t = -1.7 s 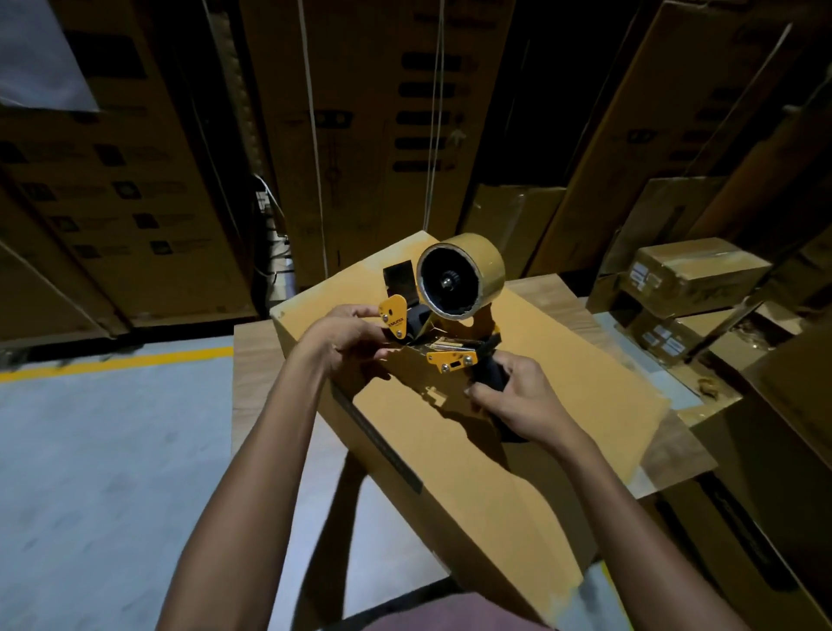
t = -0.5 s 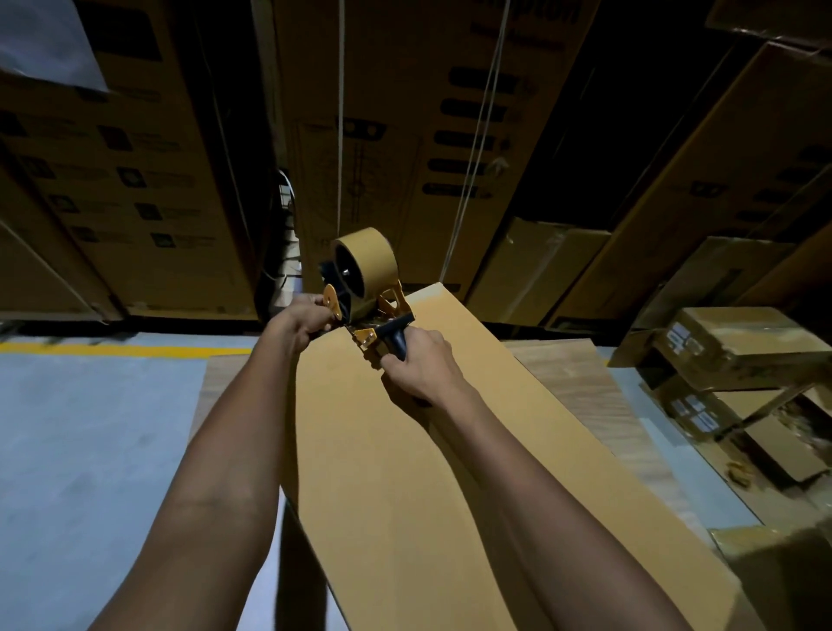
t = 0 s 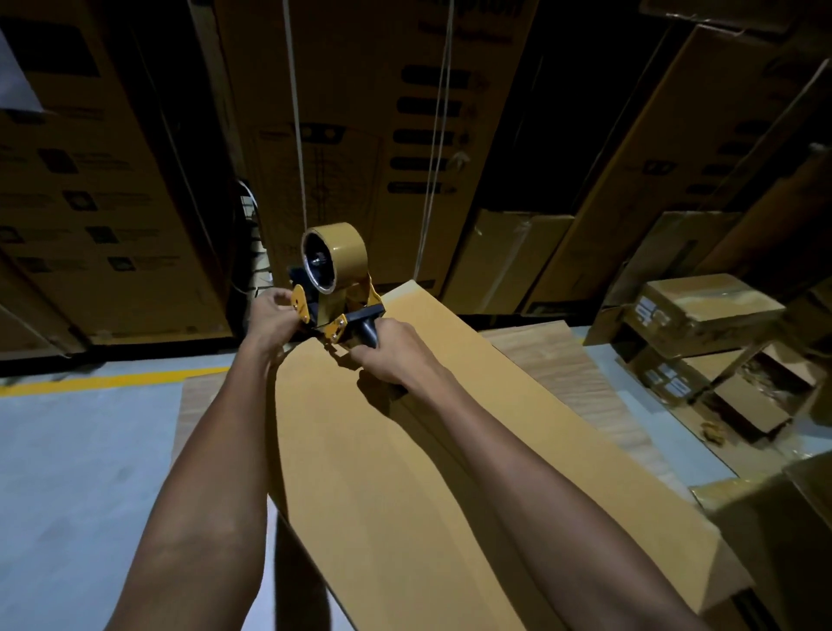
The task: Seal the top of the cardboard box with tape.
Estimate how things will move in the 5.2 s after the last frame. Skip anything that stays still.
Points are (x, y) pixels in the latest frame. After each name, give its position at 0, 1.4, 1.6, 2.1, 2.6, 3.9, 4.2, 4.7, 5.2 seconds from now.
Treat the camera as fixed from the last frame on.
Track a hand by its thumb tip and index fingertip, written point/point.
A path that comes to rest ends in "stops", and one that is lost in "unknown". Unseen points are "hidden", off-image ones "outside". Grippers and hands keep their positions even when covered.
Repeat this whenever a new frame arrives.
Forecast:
yellow and black tape dispenser: (338, 297) (349, 308) (348, 304) (379, 328) (374, 333) (419, 373) (418, 378) (453, 407) (453, 412)
left hand: (307, 320)/(301, 300) (317, 335)/(321, 345) (318, 336)/(320, 347) (317, 329)/(320, 348) (320, 333)/(319, 349) (353, 329)/(318, 335) (366, 358)/(362, 320) (377, 355)/(359, 318) (398, 402)/(403, 370)
right hand: (357, 347)/(369, 344) (364, 361)/(378, 368) (362, 353)/(374, 360) (397, 383)/(407, 389) (391, 387)/(402, 391) (442, 438)/(449, 441) (441, 440)/(452, 447) (481, 477)/(494, 482) (480, 486)/(489, 489)

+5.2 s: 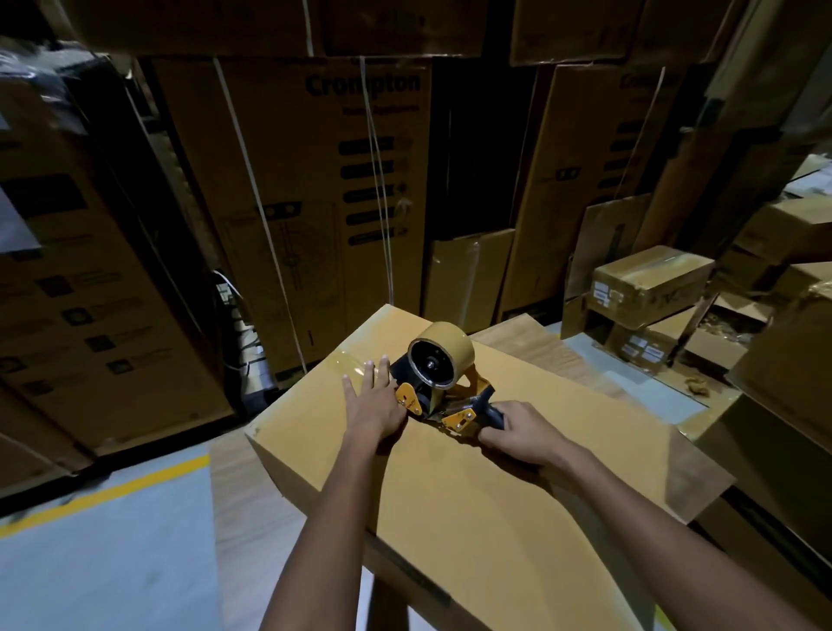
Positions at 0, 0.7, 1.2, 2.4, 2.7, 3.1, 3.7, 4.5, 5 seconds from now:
yellow and black tape dispenser: (441, 385) (469, 405) (497, 416) (569, 462) (584, 464) (600, 488) (621, 495) (605, 498) (555, 444)
large plain cardboard box: (455, 468) (455, 468) (455, 468) (445, 463) (448, 471) (447, 467) (457, 467) (435, 450) (401, 419)
left hand: (399, 398)/(397, 374) (406, 392)/(400, 362) (443, 429)/(447, 395) (475, 438)/(474, 407) (492, 460)/(477, 426) (499, 462)/(487, 425) (553, 482)/(528, 441) (519, 476)/(512, 416) (476, 413)/(467, 385)
right hand: (475, 435)/(484, 437) (512, 451)/(529, 455) (543, 473)/(550, 476) (628, 526)/(637, 525) (633, 531)/(652, 537) (661, 549)/(671, 548) (671, 562)/(680, 559) (664, 575)/(687, 581) (595, 506)/(615, 508)

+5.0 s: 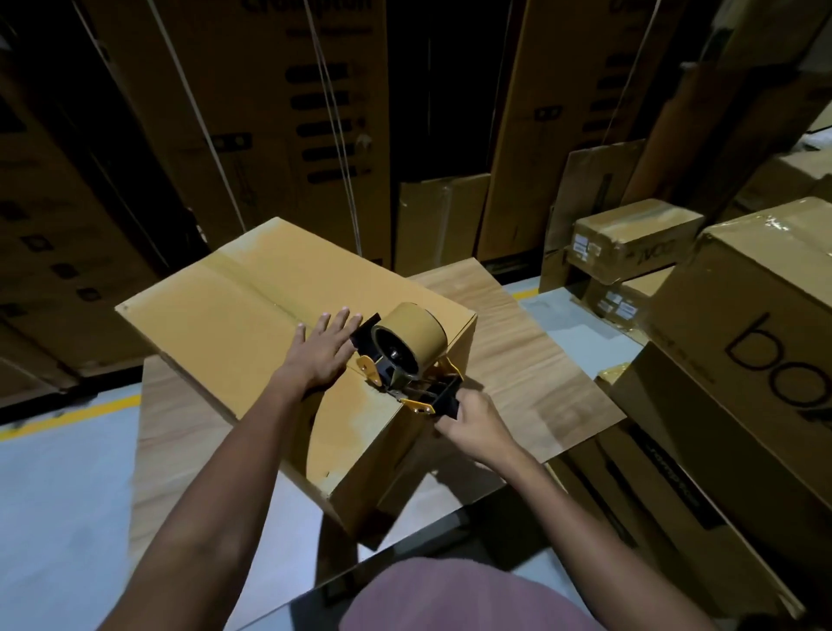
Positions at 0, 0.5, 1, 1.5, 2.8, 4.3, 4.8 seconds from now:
yellow and black tape dispenser: (410, 364) (405, 364) (424, 380) (431, 376) (455, 408) (459, 418) (518, 433)
left hand: (354, 337)/(356, 313) (372, 362)/(364, 325) (388, 375)/(382, 338) (408, 382)/(388, 344) (415, 398)/(418, 344) (418, 407)/(426, 361) (423, 408)/(428, 401)
right hand: (438, 419)/(451, 421) (437, 422)/(451, 426) (471, 446)/(485, 450) (485, 448)/(502, 452) (501, 484)/(522, 489) (484, 490)/(494, 478) (520, 503)/(516, 504)

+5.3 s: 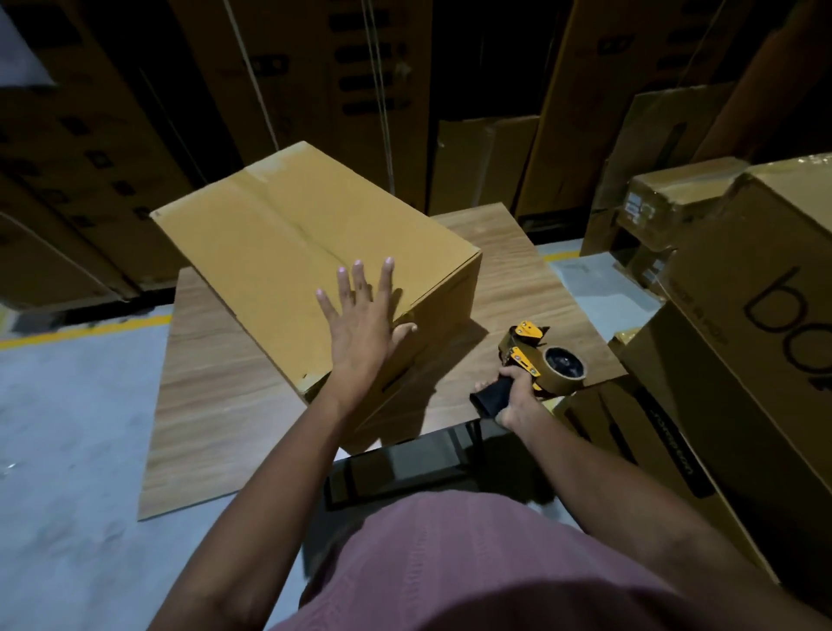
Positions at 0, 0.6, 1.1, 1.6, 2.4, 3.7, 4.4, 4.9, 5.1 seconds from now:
yellow and black tape dispenser: (533, 366) (510, 347) stops
large plain cardboard box: (318, 267) (318, 267) (328, 268) (300, 261) (250, 300) stops
left hand: (412, 324)/(383, 259) (424, 301)/(367, 283) (395, 288)/(377, 299) (361, 280)/(365, 278) (361, 270)/(344, 252) (166, 312)/(156, 293) (109, 323)/(88, 306) (147, 307)/(121, 299) (195, 296)/(175, 286)
right hand: (495, 372)/(490, 379) (452, 343)/(456, 334) (410, 278)/(396, 302) (393, 295)/(400, 319) (381, 247)/(388, 263) (310, 272)/(334, 256) (138, 313)/(165, 292) (177, 307)/(192, 285) (205, 297)/(216, 280)

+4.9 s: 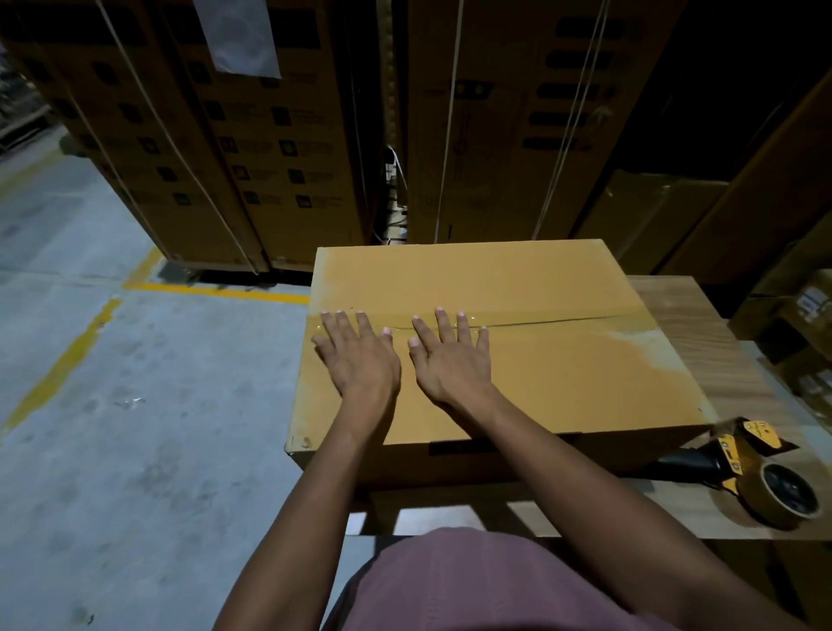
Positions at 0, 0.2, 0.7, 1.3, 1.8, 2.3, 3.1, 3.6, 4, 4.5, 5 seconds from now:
yellow and black tape dispenser: (746, 468) (746, 468) (746, 468) (746, 468) (746, 468) (769, 471) outside (797, 304) (762, 285) (698, 234) (668, 229)
large plain cardboard box: (487, 347) (487, 347) (469, 359) (462, 366) (458, 361) (454, 366) (463, 347) stops
left hand: (382, 329)/(353, 313) (425, 328)/(400, 309) (522, 336)/(506, 311) (615, 339)/(597, 324) (715, 369)/(652, 317) (697, 356)/(661, 308) (724, 229)/(713, 300) (682, 292)/(680, 300) (655, 276)/(656, 277) (620, 233)/(628, 229) (602, 233)/(606, 230)
right hand: (413, 339)/(419, 314) (442, 335)/(443, 314) (564, 327)/(586, 314) (660, 335)/(657, 318) (718, 382)/(675, 388) (700, 439)/(672, 461) (776, 365)/(773, 358) (730, 366)/(741, 358) (727, 351)/(731, 346) (667, 284)/(671, 289) (646, 275)/(653, 280)

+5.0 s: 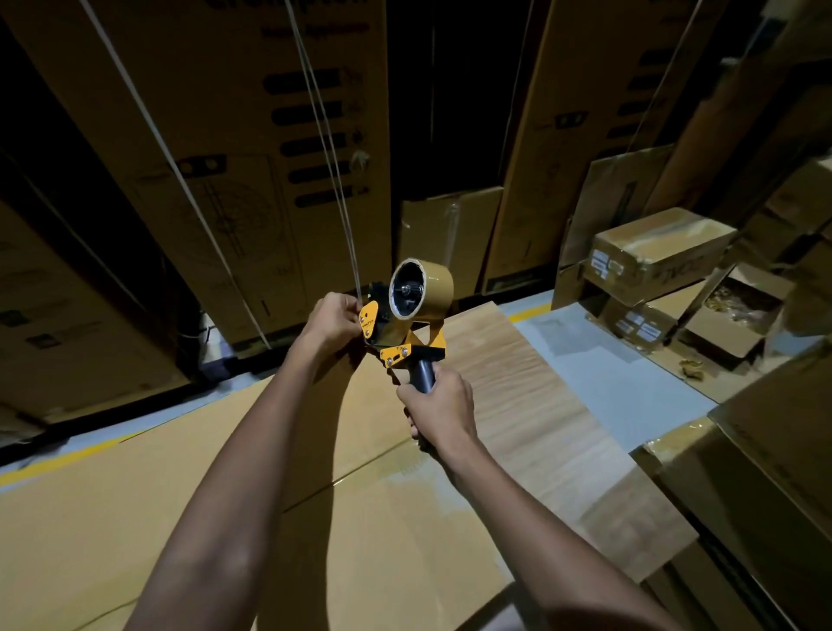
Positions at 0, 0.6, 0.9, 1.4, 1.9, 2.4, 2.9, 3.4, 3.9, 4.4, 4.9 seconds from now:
yellow and black tape dispenser: (408, 325) (406, 327) (411, 331) (427, 332) (417, 310) (403, 300) (399, 297) (415, 304) (405, 294) (404, 314) (400, 322)
left hand: (360, 330)/(362, 326) (363, 332)/(357, 330) (358, 329)/(355, 339) (349, 315)/(358, 342) (339, 296)/(360, 351) (353, 320)/(371, 340) (357, 339)/(362, 349) (375, 333)/(369, 347) (366, 331)/(356, 317) (344, 321)/(362, 323) (352, 312)/(353, 344)
right hand: (402, 389)/(413, 390) (395, 387)/(409, 387) (409, 393)/(418, 392) (423, 397)/(426, 399) (404, 370)/(415, 372) (393, 359)/(404, 358) (389, 360)/(397, 359) (401, 367)/(410, 367) (394, 357)/(403, 358) (398, 371)/(406, 371) (397, 380)/(404, 377)

